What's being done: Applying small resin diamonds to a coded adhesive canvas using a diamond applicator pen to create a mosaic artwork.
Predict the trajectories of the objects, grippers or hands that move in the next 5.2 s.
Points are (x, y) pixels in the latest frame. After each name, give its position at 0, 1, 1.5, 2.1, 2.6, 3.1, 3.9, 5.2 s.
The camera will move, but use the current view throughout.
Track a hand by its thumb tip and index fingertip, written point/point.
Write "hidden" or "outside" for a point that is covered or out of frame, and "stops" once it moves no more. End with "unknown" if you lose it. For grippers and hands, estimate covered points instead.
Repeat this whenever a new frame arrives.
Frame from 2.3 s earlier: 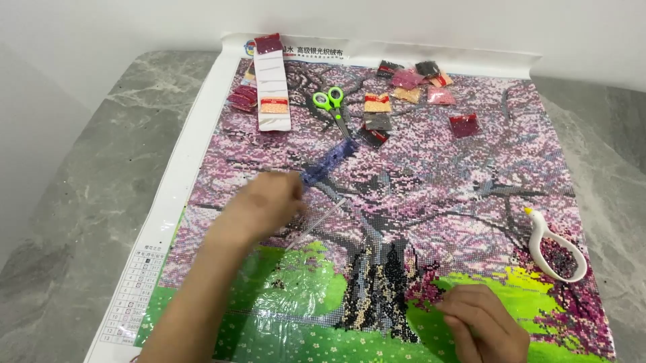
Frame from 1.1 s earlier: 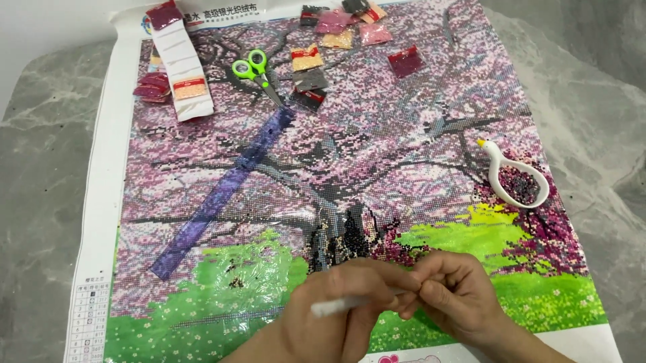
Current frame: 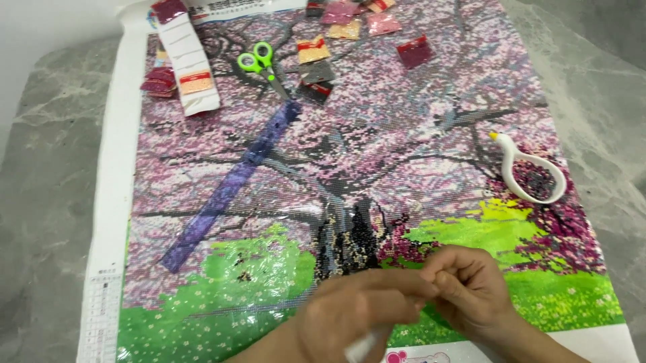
translucent white applicator pen: (376, 336) (410, 325) (414, 314) (258, 252) (158, 212) (213, 207) (188, 203) (303, 210)
left hand: (401, 336)/(418, 319) (411, 355)/(427, 330) (400, 328)/(428, 296) (410, 334)/(426, 327) (173, 210)/(170, 202) (223, 206)/(234, 203) (192, 205)/(188, 197) (331, 216)/(319, 206)
right hand: (436, 278)/(420, 280) (449, 269)/(443, 273) (449, 268)/(443, 272) (445, 259)/(442, 270) (470, 225)/(464, 216) (442, 252)/(438, 239) (411, 268)/(401, 257) (450, 236)/(458, 222)

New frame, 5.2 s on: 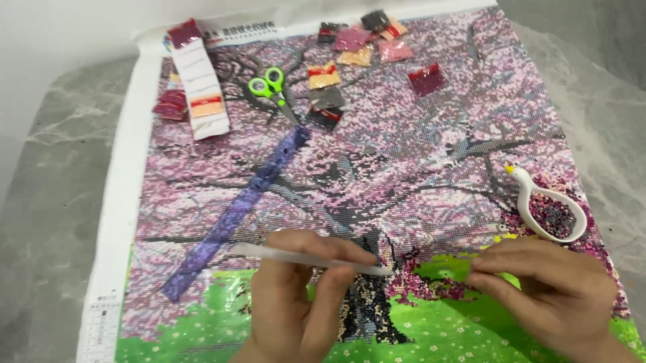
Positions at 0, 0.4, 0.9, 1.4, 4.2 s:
translucent white applicator pen: (313, 260) (344, 246) (358, 254) (364, 256) hidden
left hand: (343, 267)/(330, 255) (363, 247)/(359, 243) (381, 254)/(374, 249) (382, 254)/(377, 250) unknown
right hand: (468, 281)/(477, 266) (454, 274)/(460, 257) (446, 273)/(450, 257) (444, 272)/(449, 259) unknown

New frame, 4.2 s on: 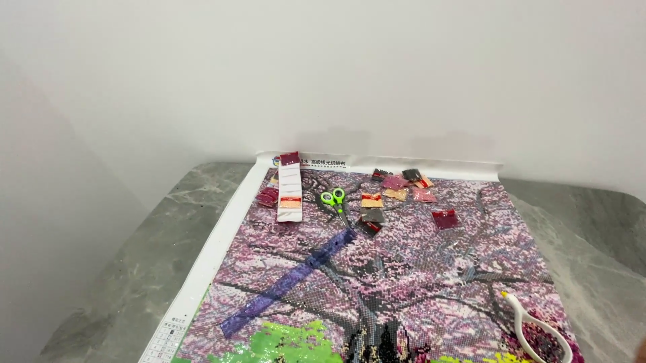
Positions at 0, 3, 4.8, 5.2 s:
translucent white applicator pen: hidden hidden (434, 327) (338, 290)

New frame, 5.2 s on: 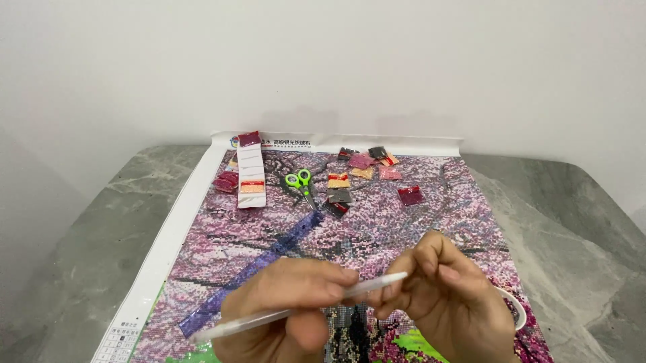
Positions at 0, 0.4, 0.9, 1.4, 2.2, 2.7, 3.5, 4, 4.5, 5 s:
translucent white applicator pen: (301, 307) (312, 319) (305, 310) (307, 284) (308, 288) (306, 295) (306, 292) (309, 289) (321, 274) (311, 282)
left hand: (324, 329)/(341, 293) (357, 297)/(365, 304) (351, 298)/(352, 287) (345, 286)/(322, 278) (348, 288)/(323, 285) (350, 288)/(344, 283) (349, 295)/(314, 287) (350, 291)/(319, 285) (351, 283)/(326, 273) (348, 289)/(321, 279)
right hand: (438, 271)/(430, 278) (406, 270)/(376, 273) (402, 280)/(368, 280) (401, 281)/(375, 303) (402, 281)/(371, 303) (396, 286)/(370, 313) (405, 287)/(374, 328) (405, 290)/(376, 338) (403, 287)/(380, 336) (403, 292)/(375, 342)

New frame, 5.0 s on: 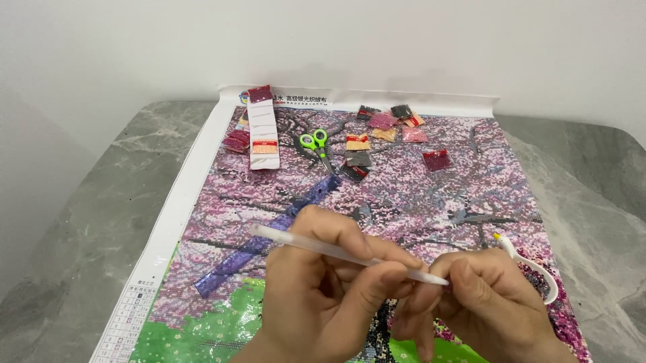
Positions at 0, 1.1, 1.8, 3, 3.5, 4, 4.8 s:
translucent white applicator pen: (349, 255) (361, 259) (374, 261) (235, 301) (258, 309) (255, 305) (257, 300)
left hand: (395, 265)/(362, 253) (409, 261)/(381, 257) (432, 274)/(401, 269) (257, 305)/(259, 302) (275, 310)/(272, 306) (274, 309)/(271, 306) (272, 305)/(271, 303)
right hand: (456, 269)/(416, 321) (470, 256)/(426, 299) (460, 299)/(453, 341) (488, 338)/(465, 353) outside unknown

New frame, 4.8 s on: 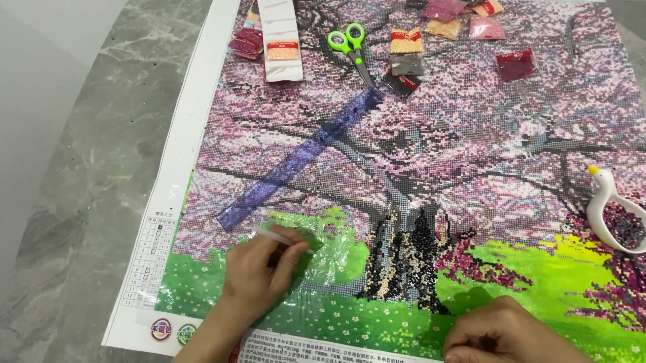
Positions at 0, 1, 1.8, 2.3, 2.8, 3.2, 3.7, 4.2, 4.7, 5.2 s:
translucent white applicator pen: (285, 240) (299, 248) (447, 310) (352, 281) (328, 316) (338, 322) (339, 321) (340, 327) (338, 328) (349, 325)
left hand: (302, 246)/(301, 243) (316, 249)/(321, 260) (485, 325)/(471, 325) (390, 290)/(384, 288) (363, 312)/(360, 309) (371, 309)/(362, 305) (374, 310)/(367, 307) (374, 309)/(368, 305) (375, 312)/(368, 306) (395, 322)/(393, 317)
right hand: (441, 354)/(455, 362) (440, 360)/(430, 357) outside unknown

